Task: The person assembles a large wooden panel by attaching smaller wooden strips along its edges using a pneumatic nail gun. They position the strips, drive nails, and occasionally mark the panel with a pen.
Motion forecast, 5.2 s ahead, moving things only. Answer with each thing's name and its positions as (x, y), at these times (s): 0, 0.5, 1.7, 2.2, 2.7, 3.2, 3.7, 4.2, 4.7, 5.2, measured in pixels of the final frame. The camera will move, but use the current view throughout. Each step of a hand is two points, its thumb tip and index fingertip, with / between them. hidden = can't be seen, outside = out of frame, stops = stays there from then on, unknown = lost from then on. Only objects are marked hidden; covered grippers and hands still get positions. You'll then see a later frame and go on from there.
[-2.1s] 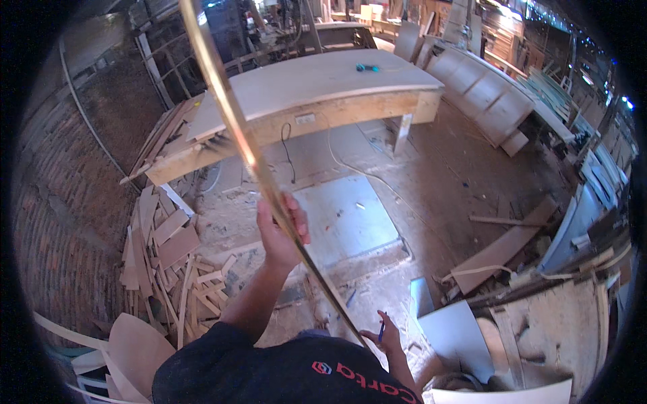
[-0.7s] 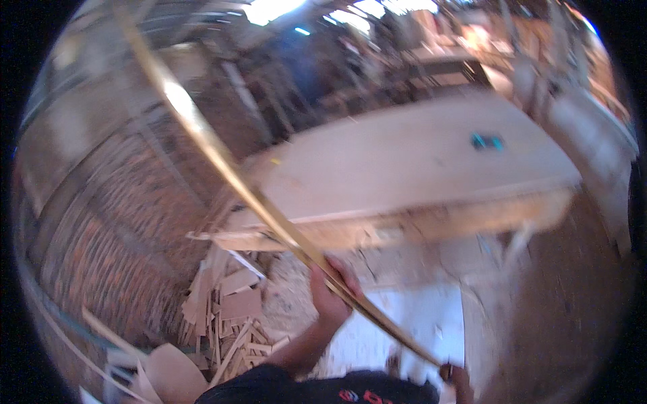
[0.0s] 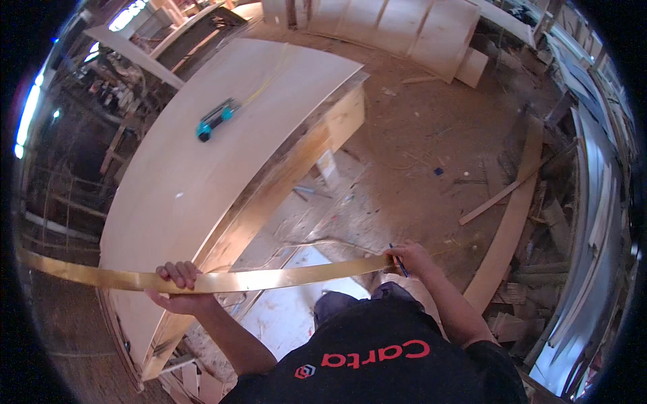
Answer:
long gold metal strip: (197, 284) (252, 133) (338, 116) (344, 126) (327, 136) (326, 125) (331, 131) (330, 129) (331, 131) (329, 123)
blue pen: (399, 262) (438, 145) hidden hidden hidden hidden hidden hidden hidden hidden
left hand: (145, 287)/(165, 275) (214, 123)/(229, 119) (350, 102)/(350, 109) (341, 118)/(339, 128) (410, 183)/(399, 189) (451, 156)/(443, 161) (424, 158)/(424, 166) (436, 153)/(433, 158) (439, 148)/(435, 156) (442, 161)/(438, 165)
right hand: (389, 268)/(389, 252) (427, 147)/(422, 131) (448, 82)/(443, 80) (442, 77)/(438, 78) (420, 72)/(418, 75) (414, 65)/(412, 66) (414, 69)/(413, 70) (410, 73)/(410, 74) (409, 74)/(409, 74) (416, 72)/(415, 71)

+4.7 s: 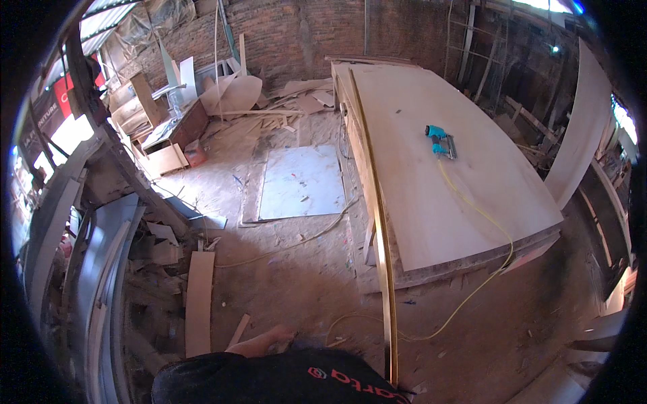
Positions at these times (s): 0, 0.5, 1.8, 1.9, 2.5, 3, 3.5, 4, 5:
long gold metal strip: (381, 224) (383, 217) (399, 193) (401, 195) (405, 190) (405, 187) (401, 191) (412, 209) (411, 208)
blue pen: hidden hidden hidden hidden hidden hidden hidden (435, 377) (436, 294)
left hand: (300, 336)/(301, 331) (290, 327)/(293, 325) (282, 306)/(282, 304) (284, 308)/(284, 306) (291, 321)/(290, 317) (296, 355)/(295, 349) (298, 361)/(304, 352) (297, 353)/(297, 349) (279, 358)/(276, 357)
right hand: (388, 383)/(388, 385) (377, 383)/(380, 387) (414, 360)/(425, 363) (415, 359)/(426, 362) (418, 357)/(423, 355) (417, 365)/(430, 361) (413, 365)/(428, 362) (428, 367)/(441, 360) (426, 290)/(437, 289)

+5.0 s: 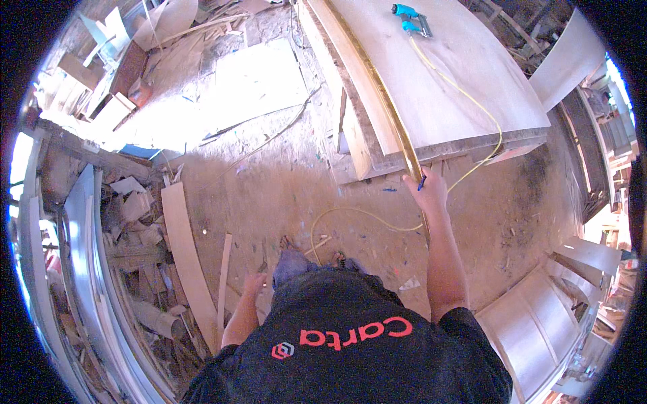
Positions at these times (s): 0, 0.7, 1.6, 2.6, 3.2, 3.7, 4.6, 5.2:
long gold metal strip: (380, 86) (374, 61) (355, 42) (344, 23) stops
blue pen: (422, 183) (422, 168) (422, 154) hidden hidden hidden hidden hidden
left hand: (271, 276)/(268, 275) (254, 220)/(250, 217) (335, 33)/(321, 27) (343, 19)/(326, 9) stops
right hand: (409, 178)/(421, 177) (414, 159)/(429, 150) (404, 154)/(412, 154) (409, 134)/(411, 132) (405, 130)/(407, 128) (403, 127)/(407, 123) (405, 124)/(408, 126) (403, 126)/(408, 130)

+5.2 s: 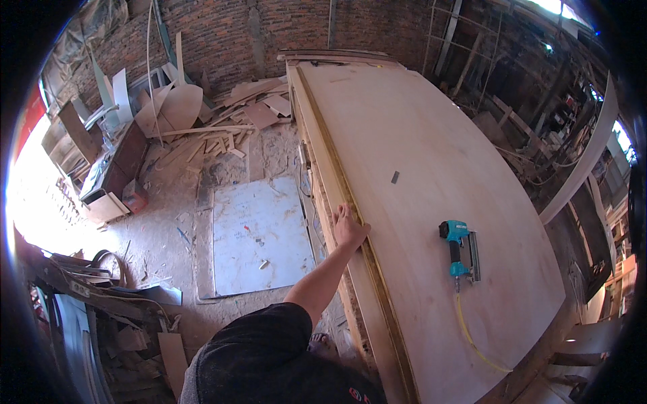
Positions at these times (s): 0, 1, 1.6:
long gold metal strip: (369, 255) (391, 328) (388, 332)
left hand: (365, 226)/(347, 204) (358, 202)/(343, 188) (352, 202)/(340, 185)

